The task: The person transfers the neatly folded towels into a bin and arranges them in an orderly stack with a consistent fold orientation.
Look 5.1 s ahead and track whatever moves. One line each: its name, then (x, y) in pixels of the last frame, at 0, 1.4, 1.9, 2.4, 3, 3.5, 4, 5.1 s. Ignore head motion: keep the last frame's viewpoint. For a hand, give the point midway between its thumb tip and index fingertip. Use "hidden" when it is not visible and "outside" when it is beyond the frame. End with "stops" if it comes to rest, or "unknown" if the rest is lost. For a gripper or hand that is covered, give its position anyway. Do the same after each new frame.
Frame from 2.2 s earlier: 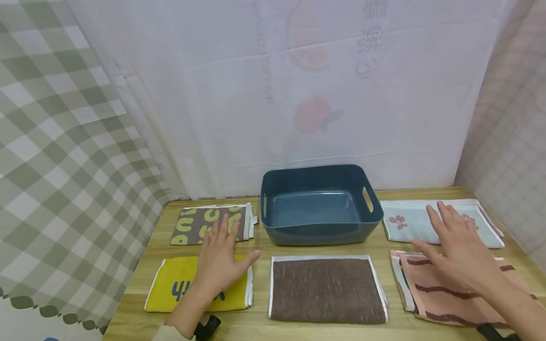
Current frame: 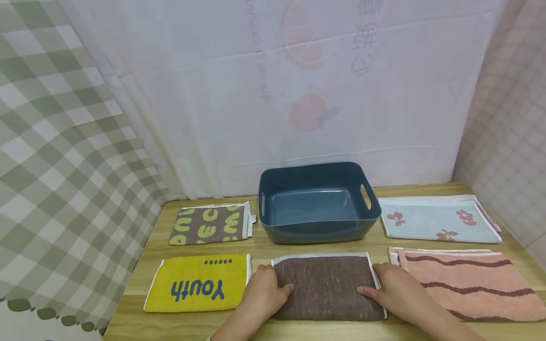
plain brown towel with white trim: (327, 287) (326, 281) (326, 282) (329, 279) (330, 269) (331, 241) (328, 201) (319, 186)
left hand: (288, 285) (294, 279) (289, 276) (287, 276) (282, 268) (277, 243) (277, 203) (282, 181)
right hand: (371, 285) (363, 275) (370, 274) (376, 269) (381, 260) (385, 228) (383, 190) (360, 170)

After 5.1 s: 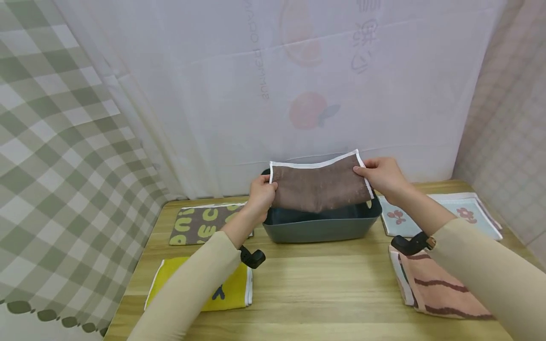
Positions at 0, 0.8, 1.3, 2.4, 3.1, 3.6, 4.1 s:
plain brown towel with white trim: (319, 186) (315, 201) (314, 204) (319, 207) stops
left hand: (281, 180) (285, 194) (284, 197) (287, 176) (294, 164) (303, 172) (324, 191)
right hand: (360, 169) (348, 189) (348, 192) (351, 176) (361, 166) (394, 175) (458, 180)

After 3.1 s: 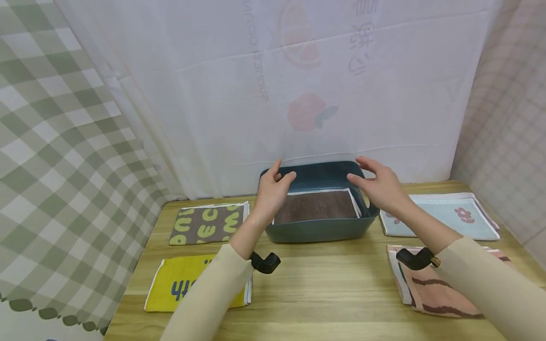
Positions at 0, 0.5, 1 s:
left hand: (292, 165) (301, 172) (322, 191)
right hand: (359, 166) (391, 175) (454, 179)

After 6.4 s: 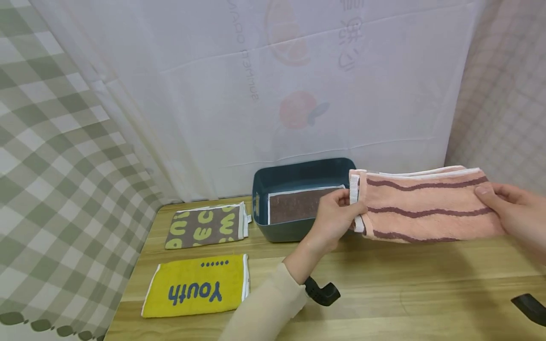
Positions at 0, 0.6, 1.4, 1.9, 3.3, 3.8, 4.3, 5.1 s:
pink towel with wavy stripes: (423, 206) (388, 191) (346, 171) (327, 171) (309, 197) (307, 200) stops
left hand: (374, 203) (342, 186) (304, 169) (290, 170) (281, 193) (281, 194) (283, 190) (281, 180)
right hand: (481, 188) (449, 173) (400, 151) (377, 152) (345, 179) (342, 183) (343, 183) (350, 170)

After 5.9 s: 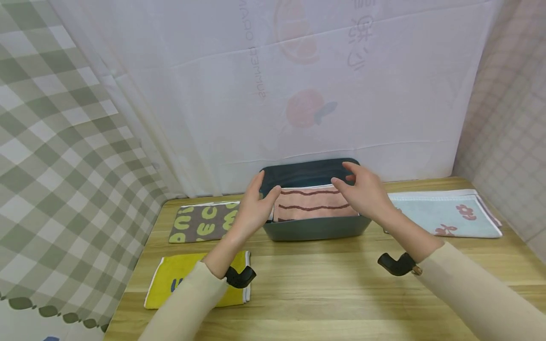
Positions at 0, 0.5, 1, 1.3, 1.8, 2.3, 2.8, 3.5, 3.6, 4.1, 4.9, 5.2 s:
yellow Youth towel: (181, 275) (181, 275) (181, 275) (181, 275) (181, 275) (181, 275) (181, 275) (199, 278) (199, 278) (196, 279) (202, 267) (202, 262)
left hand: (276, 178) (253, 185) (229, 196) unknown
right hand: (344, 171) (327, 179) (305, 192) (293, 200) (271, 224) (253, 247) (251, 256) (245, 260) (241, 264) (236, 268) (246, 253) (250, 246)

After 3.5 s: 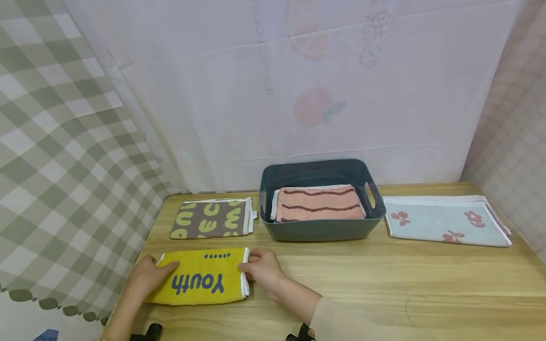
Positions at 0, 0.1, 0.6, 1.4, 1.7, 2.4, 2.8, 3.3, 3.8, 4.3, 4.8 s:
yellow Youth towel: (200, 277) (200, 277) (197, 277) (203, 266) (202, 261) (211, 249) (222, 236) (243, 222) (265, 209) (283, 193) (304, 187)
left hand: (169, 265) (170, 268) (169, 264) (174, 257) (172, 251) (178, 235) (188, 222) (204, 207) (223, 197) (242, 183) (262, 176)
right hand: (246, 259) (242, 263) (237, 267) (248, 252) (253, 245) (265, 229) (280, 217) (300, 204) (321, 193) (340, 177) (359, 170)

